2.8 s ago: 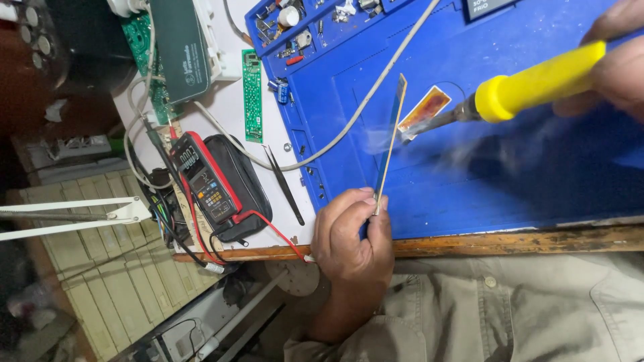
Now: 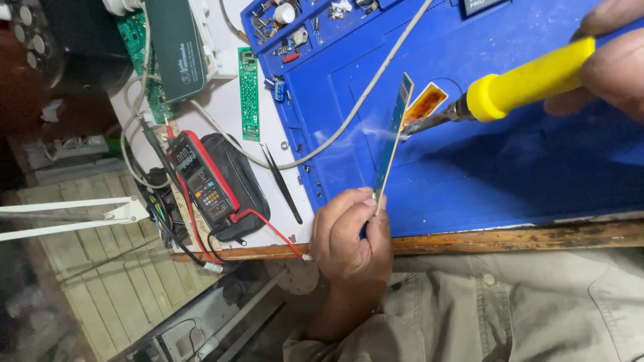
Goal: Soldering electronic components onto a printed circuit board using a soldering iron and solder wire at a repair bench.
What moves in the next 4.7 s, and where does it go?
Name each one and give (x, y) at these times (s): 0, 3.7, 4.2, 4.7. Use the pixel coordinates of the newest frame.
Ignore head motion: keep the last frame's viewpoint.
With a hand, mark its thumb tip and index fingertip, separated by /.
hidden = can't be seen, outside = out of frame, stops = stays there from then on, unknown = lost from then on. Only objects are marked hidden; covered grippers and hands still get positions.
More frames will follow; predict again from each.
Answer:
green circuit board with ribbon cable: (393, 139) (391, 201) (397, 198) (402, 196)
left hand: (379, 199)/(371, 206) (362, 234)/(352, 205) (365, 232)/(356, 203) (367, 230)/(360, 200)

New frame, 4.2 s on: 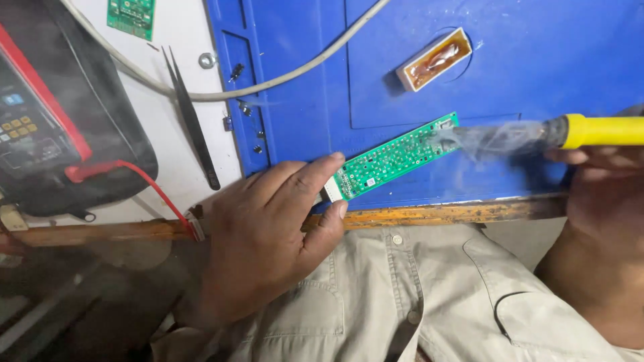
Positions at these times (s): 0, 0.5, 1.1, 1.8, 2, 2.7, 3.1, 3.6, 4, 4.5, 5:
yellow-handled soldering iron: (586, 131) (571, 126) (563, 126) (558, 126) (557, 124) (557, 126) (558, 125) (564, 121) (569, 95) (554, 77) (555, 78)
green circuit board with ribbon cable: (396, 157) (399, 155) (401, 156) (401, 156) (402, 156) (403, 156) (404, 156) (403, 155) (404, 158) (406, 127) (409, 121)
left hand: (340, 198)/(337, 158) (341, 195)/(338, 155) (341, 198)/(338, 156) (341, 197)/(338, 156) (341, 195)/(339, 157) (341, 196)/(340, 157) (341, 196)/(340, 157) (340, 194)/(339, 156) (340, 200)/(341, 158) (344, 179)/(342, 127) (339, 165)/(343, 116)
right hand: outside/(629, 131) outside/(614, 124) (592, 135)/(570, 137) (625, 137)/(585, 127) (619, 138)/(583, 127) (610, 136)/(581, 128) (602, 130)/(591, 131) (611, 132)/(596, 120) outside/(628, 89) outside/(591, 86) (643, 77)/(593, 85)

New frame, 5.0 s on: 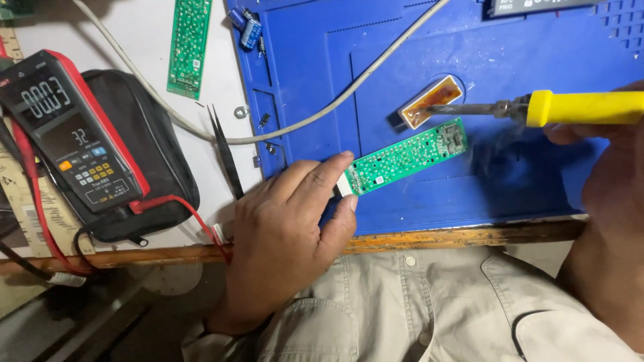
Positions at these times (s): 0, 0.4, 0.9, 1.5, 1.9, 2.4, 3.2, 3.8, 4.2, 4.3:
yellow-handled soldering iron: (551, 109) (555, 105) (592, 129) (568, 128) (566, 130) (568, 129) (569, 127) (572, 129) (586, 128) (588, 123)
right hand: (633, 106)/(590, 113) outside/(603, 94) (603, 135)/(601, 114) (603, 135)/(618, 118) (612, 137)/(606, 124) (619, 141)/(615, 117) (612, 137)/(605, 122) (577, 136)/(588, 133) (607, 156)/(594, 151) (642, 167)/(603, 135)

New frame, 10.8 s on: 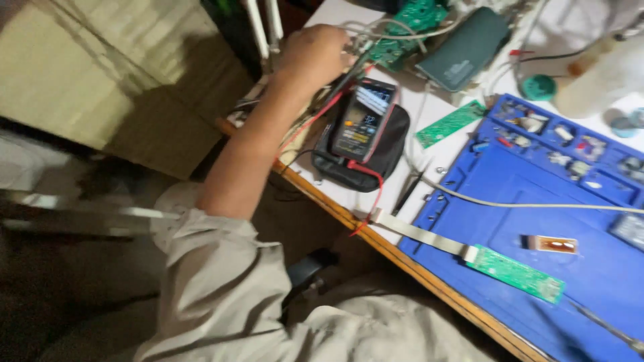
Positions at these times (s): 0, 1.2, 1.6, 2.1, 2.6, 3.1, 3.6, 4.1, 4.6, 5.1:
crumpled white tissue: hidden outside (633, 357) outside outside outside outside outside outside (495, 337)
left hand: (345, 59)/(338, 55) outside (605, 356)/(601, 359) outside outside outside outside outside outside (480, 327)/(489, 313)

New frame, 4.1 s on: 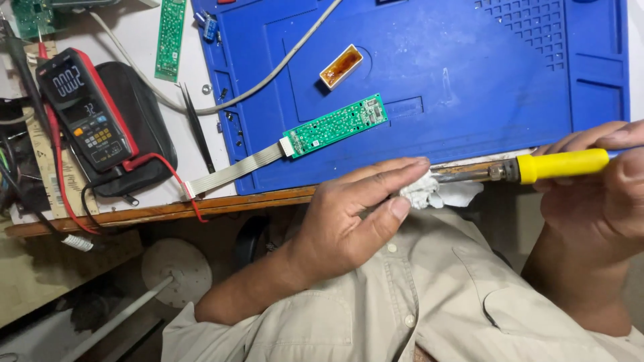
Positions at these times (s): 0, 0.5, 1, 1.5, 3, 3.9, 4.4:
yellow-handled soldering iron: (538, 167) (578, 188) (529, 115) (443, 56) (465, 63) (533, 69) (492, 116)
crumpled white tissue: (435, 192) (418, 212) (344, 200) (333, 187) (330, 185) (335, 187) (338, 185)
left hand: (406, 203)/(421, 168) (405, 211)/(409, 185) (332, 201)/(325, 183) (317, 188)/(311, 180) (315, 187)/(309, 179) (320, 191)/(311, 181) (323, 189)/(315, 179)
right hand: (631, 162)/(609, 145) (643, 189)/(621, 170) (612, 103)/(580, 96) (508, 39)/(499, 42) (522, 47)/(499, 68) (544, 102)/(528, 98) (537, 120)/(531, 113)

